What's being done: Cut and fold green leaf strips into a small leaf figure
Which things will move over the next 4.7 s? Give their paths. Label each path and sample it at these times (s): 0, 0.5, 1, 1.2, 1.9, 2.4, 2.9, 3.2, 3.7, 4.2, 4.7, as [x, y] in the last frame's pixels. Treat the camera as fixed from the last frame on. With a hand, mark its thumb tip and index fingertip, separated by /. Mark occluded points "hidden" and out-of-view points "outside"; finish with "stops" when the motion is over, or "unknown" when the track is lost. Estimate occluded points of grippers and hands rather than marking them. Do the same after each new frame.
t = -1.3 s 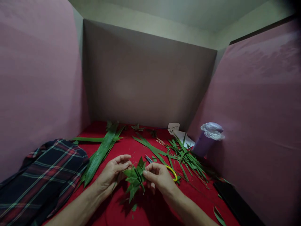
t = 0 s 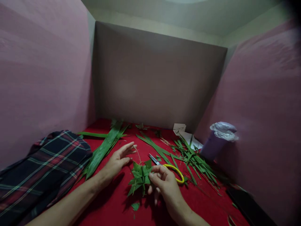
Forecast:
folded green leaf figure with a long stem: [141, 177] [138, 181] [141, 182] [140, 182] [143, 180] [144, 174] [145, 178] [144, 183] [143, 172] [140, 171] [135, 171]
left hand: [134, 159]/[136, 144] [135, 156]/[135, 148] [140, 166]/[140, 160] [140, 170]/[139, 161] [141, 165]/[140, 161] [140, 172]/[140, 160] [138, 176]/[141, 161] [138, 176]/[143, 163] [132, 153]/[137, 155] [138, 168]/[138, 159] [133, 166]/[137, 156]
right hand: [149, 171]/[152, 172] [146, 175]/[148, 173] [148, 175]/[149, 169] [149, 173]/[149, 167] [155, 173]/[150, 173] [160, 169]/[155, 170] [162, 172]/[158, 158] [156, 181]/[150, 170] [156, 176]/[153, 176] [153, 180]/[147, 177] [151, 186]/[149, 177]

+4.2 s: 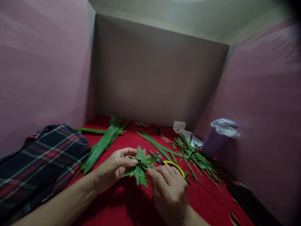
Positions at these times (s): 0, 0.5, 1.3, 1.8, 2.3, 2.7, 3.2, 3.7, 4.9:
folded green leaf figure with a long stem: [140, 165] [136, 165] [132, 163] [134, 163] [139, 173] [135, 167] [134, 164] [134, 168] [141, 161]
left hand: [138, 162]/[139, 153] [133, 160]/[137, 150] [126, 163]/[141, 150] [127, 165]/[141, 151] [133, 172]/[144, 155] [133, 164]/[139, 148] [133, 162]/[138, 147] [133, 163]/[138, 144] [141, 160]/[139, 152]
right hand: [154, 175]/[147, 171] [152, 181]/[151, 171] [157, 197]/[153, 182] outside/[156, 185] [189, 181]/[159, 173] [168, 161]/[154, 181] [175, 155]/[155, 167] [152, 173]/[142, 206] [146, 173]/[145, 181]

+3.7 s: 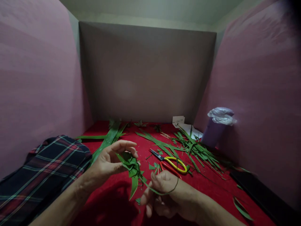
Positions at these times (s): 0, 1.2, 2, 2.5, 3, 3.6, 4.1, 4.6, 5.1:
folded green leaf figure with a long stem: [133, 169] [140, 161] stops
left hand: [130, 164]/[134, 146] [140, 160]/[138, 152] [139, 158]/[137, 153] [139, 159]/[135, 152] [137, 156]/[134, 151] stops
right hand: [150, 172]/[144, 204] [147, 172]/[147, 180] [144, 177]/[143, 183] [145, 176]/[143, 182] [146, 175]/[144, 181] [146, 176]/[144, 182] [146, 175]/[144, 182] [147, 175]/[145, 181] [146, 174]/[146, 183]

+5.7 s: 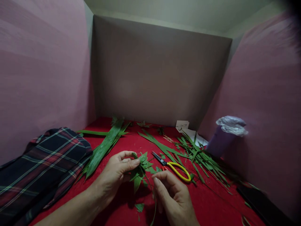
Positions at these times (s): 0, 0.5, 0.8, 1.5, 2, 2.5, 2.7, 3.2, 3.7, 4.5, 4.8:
folded green leaf figure with a long stem: [140, 169] [142, 167] [141, 166] [139, 165] [142, 167] [143, 172] [144, 174] [143, 174] [141, 179] [151, 184] [158, 179]
left hand: [141, 160]/[137, 155] [141, 160]/[137, 154] [140, 158]/[136, 152] [140, 158]/[136, 152] [141, 159]/[136, 153] [142, 165]/[137, 157] [143, 166]/[139, 159] [144, 167]/[139, 159] [144, 168]/[139, 158] [153, 188]/[155, 174] [158, 188]/[155, 179]
right hand: [155, 178]/[153, 185] [156, 181]/[152, 184] [158, 184]/[150, 182] [151, 196]/[144, 193] [150, 205]/[145, 197] [160, 197]/[154, 188] [164, 194]/[155, 185] [159, 188]/[153, 186] [160, 183]/[153, 184] [157, 183]/[152, 183] [157, 182]/[152, 185]

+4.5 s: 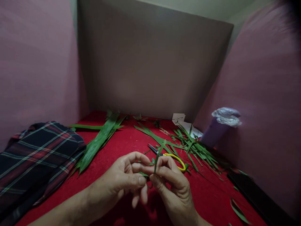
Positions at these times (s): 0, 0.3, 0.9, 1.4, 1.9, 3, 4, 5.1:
folded green leaf figure with a long stem: [146, 176] [153, 171] [150, 182] [150, 179] [147, 179] [139, 184] [134, 179] [134, 182]
scissors with yellow and red handles: [167, 158] [167, 158] [167, 158] [167, 158] [167, 158] [164, 160] [154, 177] [152, 180]
left hand: [148, 180]/[150, 166] [153, 180]/[151, 171] [154, 181]/[149, 189] [154, 183]/[150, 186] [152, 177]/[148, 187] [144, 162]/[140, 169] [138, 155]/[137, 162] [141, 159]/[139, 165]
right hand: [152, 175]/[147, 175] [152, 174]/[147, 177] [155, 169]/[155, 178] [159, 159]/[161, 169] [153, 169]/[155, 176] [171, 166]/[168, 162] [142, 200]/[146, 176] [141, 192]/[141, 177]

